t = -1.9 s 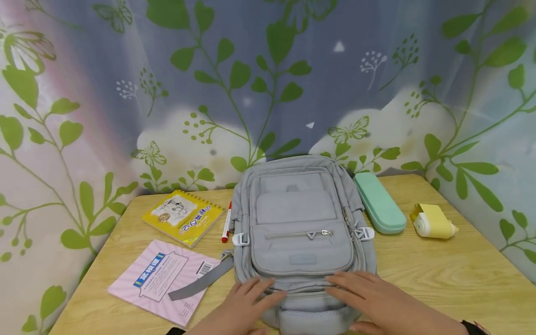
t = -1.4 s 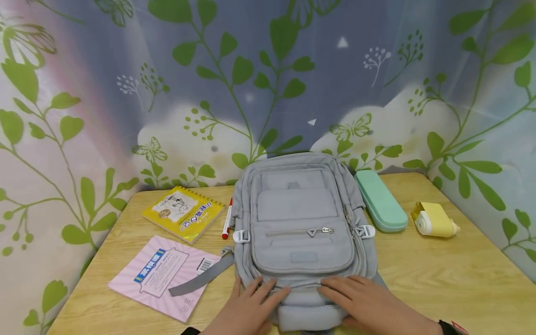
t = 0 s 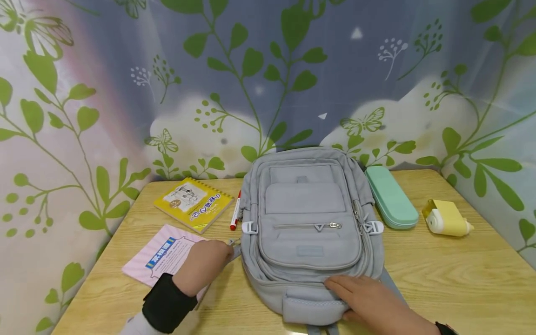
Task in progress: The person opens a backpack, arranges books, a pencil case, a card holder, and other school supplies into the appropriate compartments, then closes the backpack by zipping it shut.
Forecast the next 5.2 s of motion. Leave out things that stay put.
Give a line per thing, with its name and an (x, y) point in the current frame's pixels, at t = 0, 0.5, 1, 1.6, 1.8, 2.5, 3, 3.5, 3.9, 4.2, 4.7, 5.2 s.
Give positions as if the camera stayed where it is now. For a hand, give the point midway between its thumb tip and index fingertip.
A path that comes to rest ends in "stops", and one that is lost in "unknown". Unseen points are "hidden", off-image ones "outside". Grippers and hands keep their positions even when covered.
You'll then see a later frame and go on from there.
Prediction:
left hand: (230, 254) (247, 292) (280, 300) (276, 287) (277, 289) (271, 284) (274, 284) (310, 295) (302, 298) (303, 299) (302, 275) (300, 237)
right hand: (329, 295) (329, 292) (328, 295) (279, 291) (279, 294) (314, 292) (377, 281) (384, 284) (389, 244) (382, 230) (366, 230) (322, 242)

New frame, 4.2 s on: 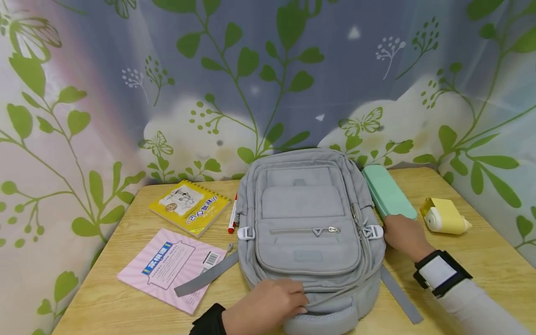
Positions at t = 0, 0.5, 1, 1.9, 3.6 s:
pink book: (172, 267) (172, 267) (172, 267) (175, 269) (250, 290)
left hand: (304, 303) (302, 278) (300, 241) (159, 253) (207, 269)
right hand: (382, 230) (365, 230) (322, 244) (322, 210) (319, 197)

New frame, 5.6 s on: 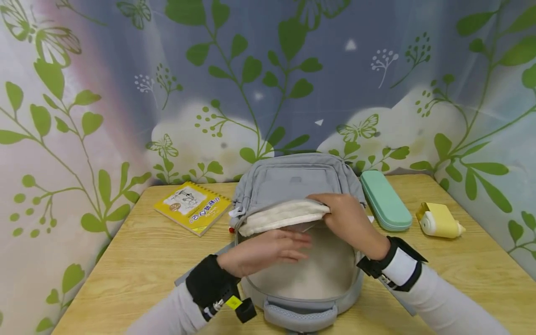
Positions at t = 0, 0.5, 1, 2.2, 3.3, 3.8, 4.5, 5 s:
gray backpack: (300, 240) (299, 240) (298, 239) (298, 239) (300, 239) (300, 239) (297, 224) (297, 239)
yellow spiral notebook: (193, 207) (193, 207) (190, 204) (182, 216) (176, 196) (216, 221) (279, 259) hidden
left hand: (300, 237) (217, 207) (219, 208) (211, 227) (166, 207) unknown
right hand: (311, 202) (312, 207) (312, 209) (313, 214) (315, 214) (316, 205) (314, 202) (312, 207)

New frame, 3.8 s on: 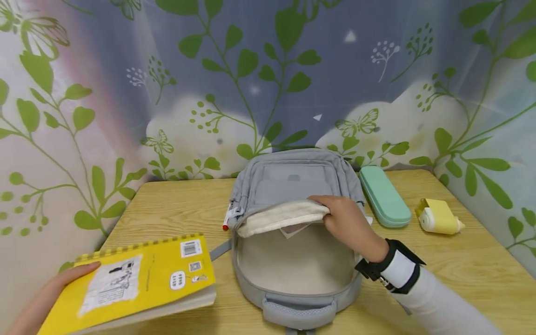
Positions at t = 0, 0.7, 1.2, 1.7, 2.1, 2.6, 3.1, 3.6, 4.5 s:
gray backpack: (297, 237) (295, 222) (295, 237) (293, 239) (293, 236) (290, 239) (290, 240) (291, 241) (289, 245)
yellow spiral notebook: (211, 219) (276, 259) hidden hidden hidden hidden hidden hidden hidden
right hand: (314, 202) (312, 199) (310, 205) (314, 208) (314, 207) (312, 219) (305, 265) (270, 231) unknown

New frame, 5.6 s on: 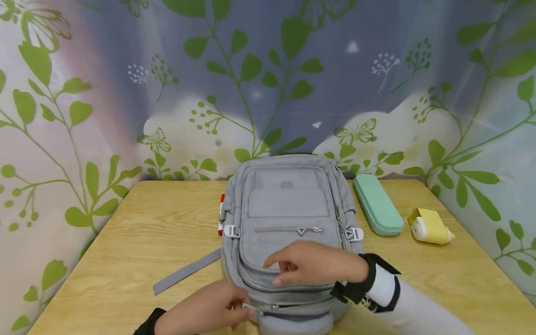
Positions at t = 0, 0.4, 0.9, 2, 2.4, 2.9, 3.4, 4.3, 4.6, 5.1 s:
left hand: (251, 310) (269, 308) (272, 296) (261, 300) (263, 297) (285, 241) (298, 224) (300, 224) (300, 224) (304, 226)
right hand: (268, 267) (274, 310) (283, 293) (360, 229) (354, 223) (342, 233) (347, 227) (350, 280) (327, 296) (326, 270)

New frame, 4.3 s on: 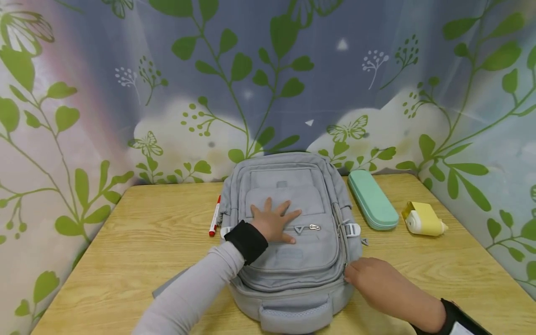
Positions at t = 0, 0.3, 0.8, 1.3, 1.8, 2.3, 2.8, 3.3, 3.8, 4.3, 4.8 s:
left hand: (297, 223) (297, 223) (301, 225) (322, 276) (315, 274) (246, 265) (223, 252) (236, 255) (221, 218) (226, 210) (277, 215)
right hand: (349, 276) (327, 294) (325, 268) (322, 260) (322, 266) (326, 261) (323, 262) (294, 271) (296, 274) (296, 263) (309, 207)

